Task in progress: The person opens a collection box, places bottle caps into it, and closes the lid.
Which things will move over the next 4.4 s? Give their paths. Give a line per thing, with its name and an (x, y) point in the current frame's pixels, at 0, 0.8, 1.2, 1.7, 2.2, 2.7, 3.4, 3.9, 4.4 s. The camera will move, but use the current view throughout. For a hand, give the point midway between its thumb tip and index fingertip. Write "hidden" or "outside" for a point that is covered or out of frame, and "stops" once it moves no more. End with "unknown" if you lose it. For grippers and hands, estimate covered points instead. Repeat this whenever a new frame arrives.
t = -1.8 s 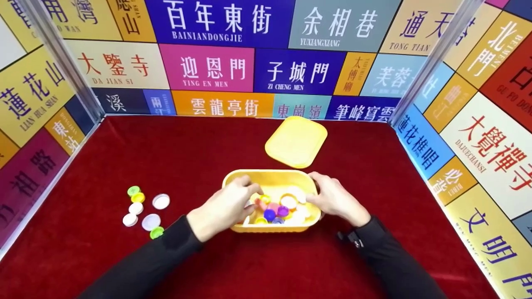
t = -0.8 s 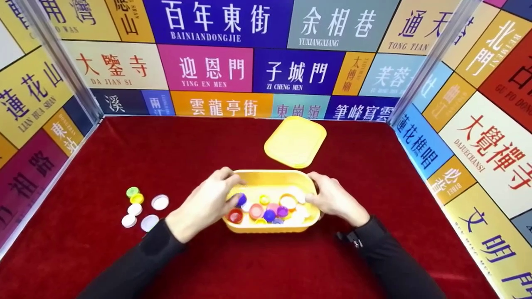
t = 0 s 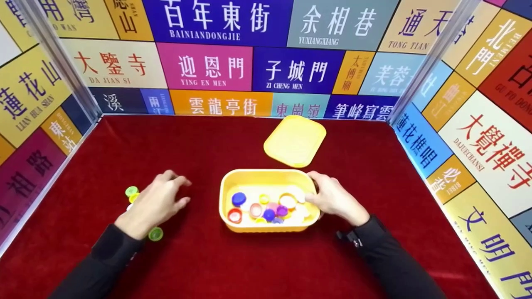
wide white bottle cap: hidden (160, 203) (162, 202) (179, 189) (219, 183) (247, 197) stops
left hand: (194, 188) (174, 201) (176, 200) (193, 185) (232, 179) (259, 195) (261, 197) (247, 189) (218, 178)

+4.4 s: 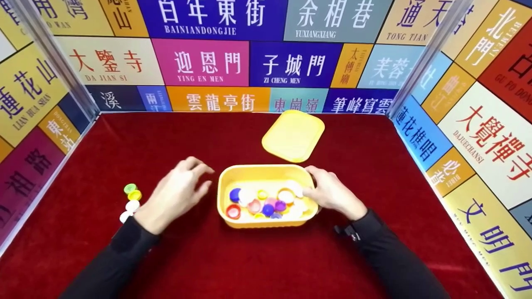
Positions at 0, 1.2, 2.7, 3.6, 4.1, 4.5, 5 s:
light green bottle cap: (130, 189) hidden (171, 178) (245, 199) (256, 206) stops
left hand: (216, 174) (151, 179) (183, 174) (255, 196) (263, 197) (254, 191) (244, 182)

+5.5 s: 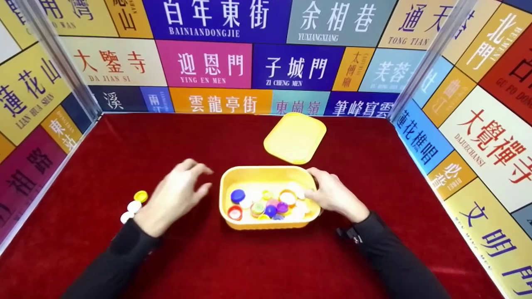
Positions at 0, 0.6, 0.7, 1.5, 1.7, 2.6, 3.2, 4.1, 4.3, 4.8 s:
yellow bottle cap: (141, 196) (141, 196) (144, 195) (146, 190) (149, 189) (208, 175) (245, 201) stops
left hand: (215, 176) (155, 192) (153, 193) (154, 188) (158, 186) (219, 172) (256, 194) (250, 188) (242, 184) (193, 179)

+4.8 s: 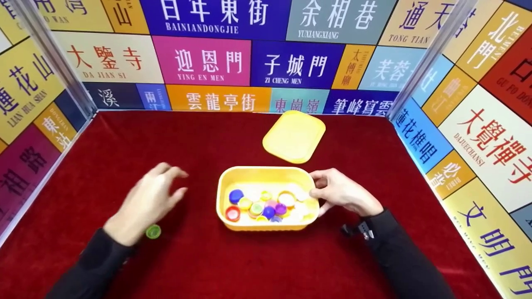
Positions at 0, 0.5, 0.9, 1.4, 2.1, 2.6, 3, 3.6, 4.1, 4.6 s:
small white bottle cap: (133, 207) (133, 207) (133, 207) (136, 205) (162, 188) (218, 183) (253, 194) (259, 198) stops
left hand: (191, 179) (154, 198) (145, 204) (145, 203) (175, 184) (230, 181) (261, 190) (268, 195) (262, 195) (230, 188)

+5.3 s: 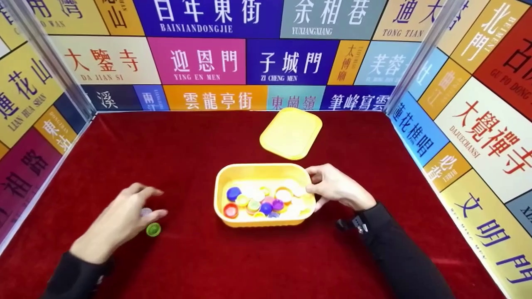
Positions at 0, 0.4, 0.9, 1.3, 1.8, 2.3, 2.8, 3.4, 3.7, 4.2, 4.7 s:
small white printed bottle cap: (129, 219) (129, 219) (128, 221) (127, 218) (148, 191) (196, 178) (235, 181) (244, 186) (248, 190) stops
left hand: (171, 200) (148, 218) (135, 218) (135, 214) (157, 188) (205, 175) (245, 180) (251, 184) (249, 184) (237, 180) (197, 179)

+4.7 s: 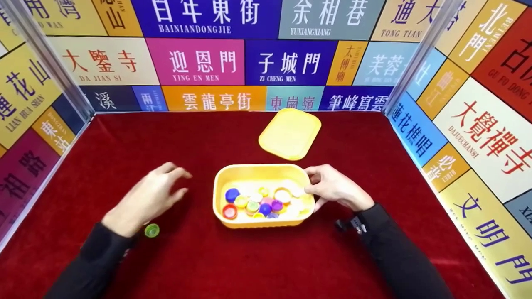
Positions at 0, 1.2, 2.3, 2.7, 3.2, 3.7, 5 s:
translucent bottle cap: hidden (145, 213) (166, 191) (204, 175) (232, 182) (237, 187) hidden
left hand: (195, 179) (156, 211) (180, 185) (216, 170) (242, 180) (246, 183) (220, 178)

